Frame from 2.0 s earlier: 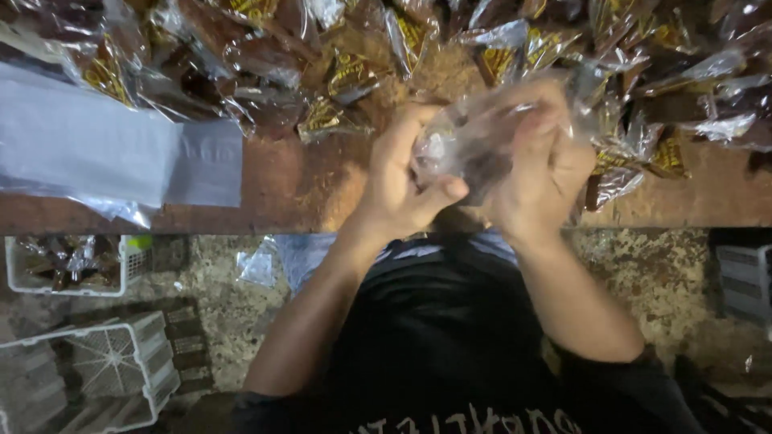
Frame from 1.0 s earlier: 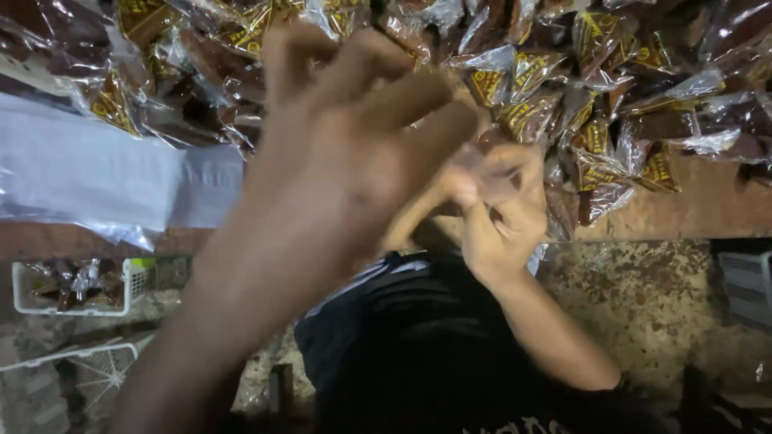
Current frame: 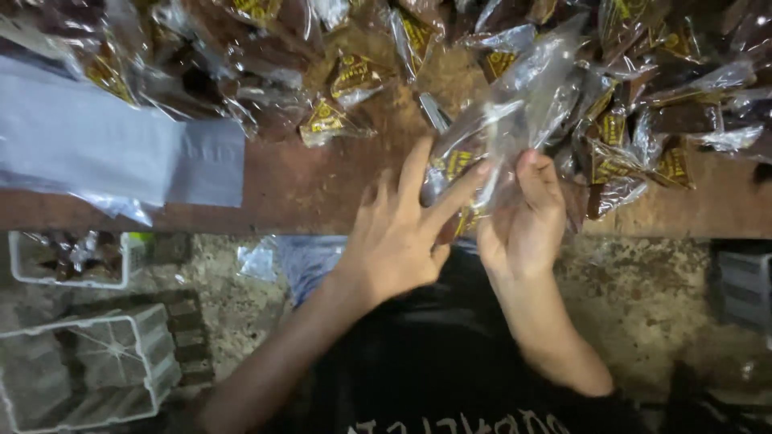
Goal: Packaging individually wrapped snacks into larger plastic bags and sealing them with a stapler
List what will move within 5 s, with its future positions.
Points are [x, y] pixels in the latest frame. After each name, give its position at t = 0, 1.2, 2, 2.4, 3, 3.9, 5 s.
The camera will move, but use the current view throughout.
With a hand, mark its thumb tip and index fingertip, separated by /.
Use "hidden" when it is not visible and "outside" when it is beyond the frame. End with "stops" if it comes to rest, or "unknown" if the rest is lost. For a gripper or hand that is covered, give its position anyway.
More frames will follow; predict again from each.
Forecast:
clear bag full of snacks: [482, 157] [412, 206] [422, 176] [446, 167] [438, 183] [399, 184] [399, 182]
left hand: [443, 245]/[482, 170] [412, 231]/[404, 176] [460, 197]/[437, 171] [433, 164]/[432, 160] [456, 131]/[434, 141] [350, 154]/[350, 179] [374, 156]/[347, 175]
right hand: [527, 160]/[527, 164] [476, 191]/[475, 192] [427, 184]/[492, 122] [459, 190]/[459, 178] [470, 186]/[494, 164] [409, 207]/[412, 202] [435, 184]/[448, 203]

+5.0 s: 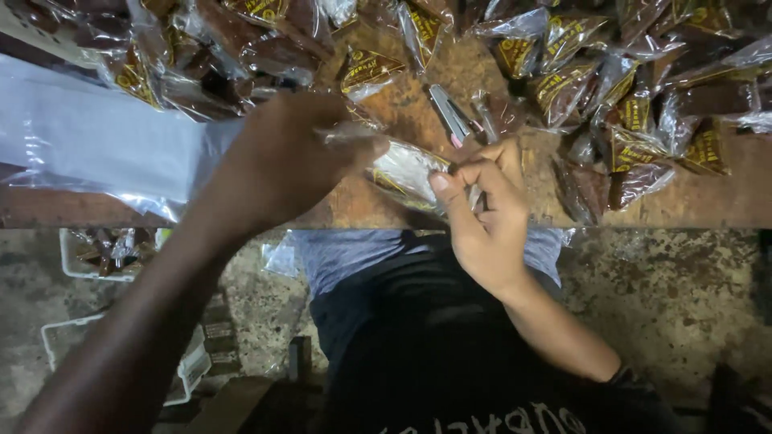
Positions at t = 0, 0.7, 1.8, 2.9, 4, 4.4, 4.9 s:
clear bag full of snacks: [404, 171] [473, 179] [455, 190] [455, 162] [464, 164] [483, 179] [376, 125]
small metal stapler with pink tip: [449, 115] [449, 115] [449, 115] [588, 144] [603, 182] [636, 210] [501, 141]
left hand: [378, 146]/[353, 165] [482, 169]/[439, 123] [450, 181]/[444, 167] [501, 163]/[503, 160] [521, 172]/[521, 172] [537, 230]/[529, 178] [376, 155]/[378, 136]
right hand: [440, 173]/[453, 192] [495, 154]/[490, 147] [488, 106]/[482, 144] [644, 109]/[612, 106] [590, 146]/[566, 162] [627, 154]/[617, 181] [487, 157]/[488, 145]

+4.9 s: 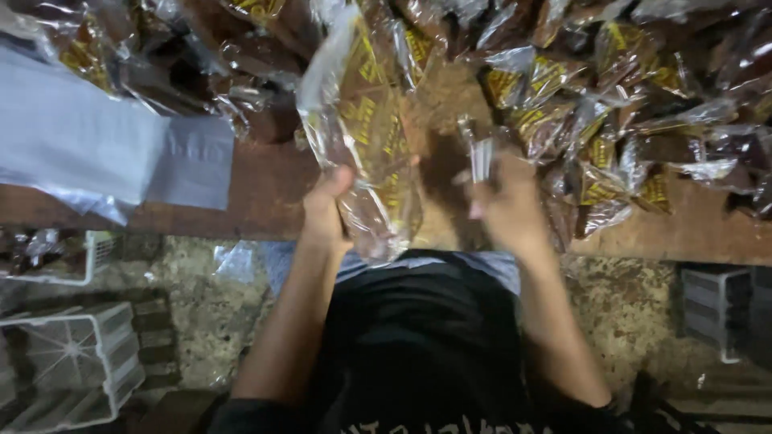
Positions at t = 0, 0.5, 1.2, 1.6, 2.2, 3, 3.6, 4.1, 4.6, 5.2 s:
clear bag full of snacks: [362, 139] [434, 164] [691, 244] hidden hidden hidden hidden hidden hidden hidden
small metal stapler with pink tip: [482, 166] [468, 154] [449, 138] stops
clear plastic bag: hidden hidden [228, 144] [228, 144] [199, 150] [190, 153] [345, 164] [330, 161] [322, 163] [321, 157]
left hand: [361, 169]/[361, 149] [448, 179]/[425, 129] [268, 173]/[255, 144] [247, 155]/[227, 131] [200, 171]/[192, 160] [178, 172]/[185, 156] [349, 190]/[356, 185] [345, 185]/[363, 157] [341, 177]/[357, 162] [339, 177]/[353, 161]
right hand: [472, 183]/[472, 170] [412, 206]/[472, 107] [710, 236]/[630, 238] outside outside [642, 177]/[638, 177] [397, 191]/[394, 191] outside unknown

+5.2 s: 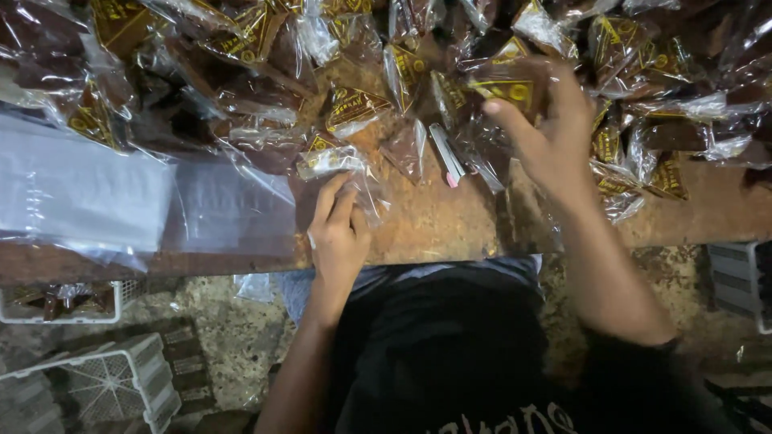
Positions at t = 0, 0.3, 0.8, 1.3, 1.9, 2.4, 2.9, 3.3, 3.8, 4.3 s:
clear plastic bag: [326, 199] [327, 201] [320, 200] [318, 200] [330, 198] [303, 196] [289, 218] [313, 216] [343, 210] [342, 205]
wrapped triangular brown snack: [510, 88] [444, 156] [416, 108] stops
wrapped triangular brown snack: [404, 72] [404, 72] [411, 57] [395, 66] [404, 174] [370, 238] [411, 165] [403, 203] [407, 213] hidden
left hand: [345, 204]/[357, 187] [343, 202]/[356, 187] [339, 210]/[353, 181] [336, 209]/[347, 186] [329, 201]/[334, 178] [309, 207]/[306, 181] [305, 222]/[312, 203] [356, 219]/[349, 194] [387, 233]/[390, 181] [388, 248]/[396, 187]
right hand: [488, 100]/[515, 89] [450, 165]/[451, 143] [421, 74]/[430, 43] [408, 96]/[409, 62] [400, 203]/[403, 161] [374, 258]/[360, 235] [409, 189]/[408, 169] [398, 230]/[403, 207] [412, 230]/[410, 208] [397, 243]/[388, 225]

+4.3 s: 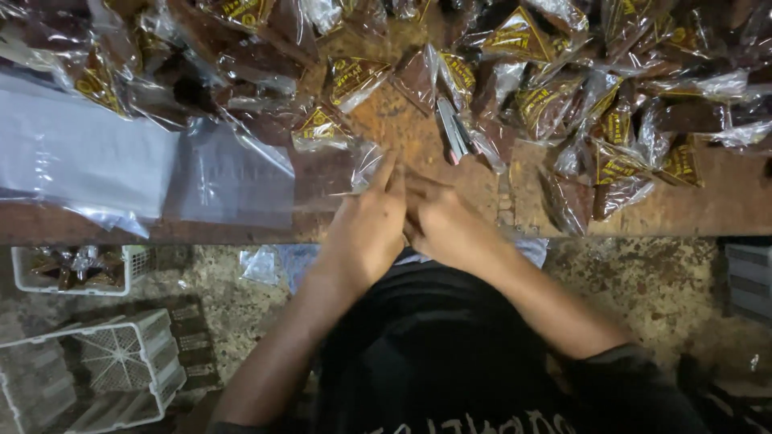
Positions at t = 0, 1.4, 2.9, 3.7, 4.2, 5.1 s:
clear plastic bag: [338, 175] [263, 182] [263, 182] [301, 186] [294, 174] [327, 164]
wrapped triangular brown snack: [417, 78] [417, 78] [417, 78] [417, 78] [417, 78] [409, 49]
wrapped triangular brown snack: [491, 142] [491, 142] [491, 142] [491, 142] [491, 142] [463, 158]
left hand: [383, 222]/[395, 163] [405, 134]/[418, 103] [384, 118]/[378, 110] [374, 150]/[379, 137] [396, 143]/[397, 151] [403, 67]/[389, 36]
right hand: [392, 217]/[384, 198] [426, 114]/[419, 92] [444, 205]/[421, 176] [361, 183]/[373, 167] [353, 187]/[344, 192] [469, 160]/[464, 139]

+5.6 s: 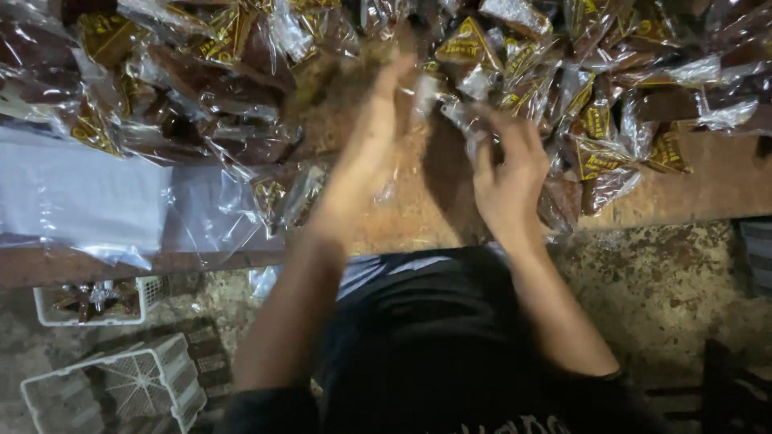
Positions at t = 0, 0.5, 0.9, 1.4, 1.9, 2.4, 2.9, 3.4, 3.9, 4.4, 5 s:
wrapped triangular brown snack: [420, 96] [413, 133] [409, 157] [389, 150] hidden hidden hidden hidden hidden hidden hidden
wrapped triangular brown snack: [473, 130] [457, 166] [429, 179] [402, 157] hidden hidden hidden hidden hidden hidden hidden
wrapped triangular brown snack: hidden hidden hidden hidden hidden [464, 73] [456, 116] [478, 148] [440, 170] [385, 154] [392, 176]
wrapped triangular brown snack: [531, 96] [531, 96] [531, 96] [531, 96] [534, 100] [553, 103] [508, 141] [507, 127] hidden hidden hidden
left hand: [406, 56]/[420, 52] [437, 162]/[434, 163] [369, 180]/[367, 175] [376, 176]/[381, 164] [409, 107]/[413, 97] [452, 86]/[444, 64] [438, 100]/[451, 91] [489, 121]/[477, 102] [376, 147]/[375, 147] [376, 159]/[379, 157] [384, 148]/[389, 145]
right hand: [484, 135]/[485, 108] [457, 193]/[454, 165] [430, 187]/[449, 150] [377, 166]/[384, 150] [494, 136]/[490, 111] [533, 125]/[562, 100] [493, 161]/[499, 127] [508, 127]/[506, 100] [451, 186]/[463, 170] [376, 167]/[376, 138] [378, 187]/[385, 165]

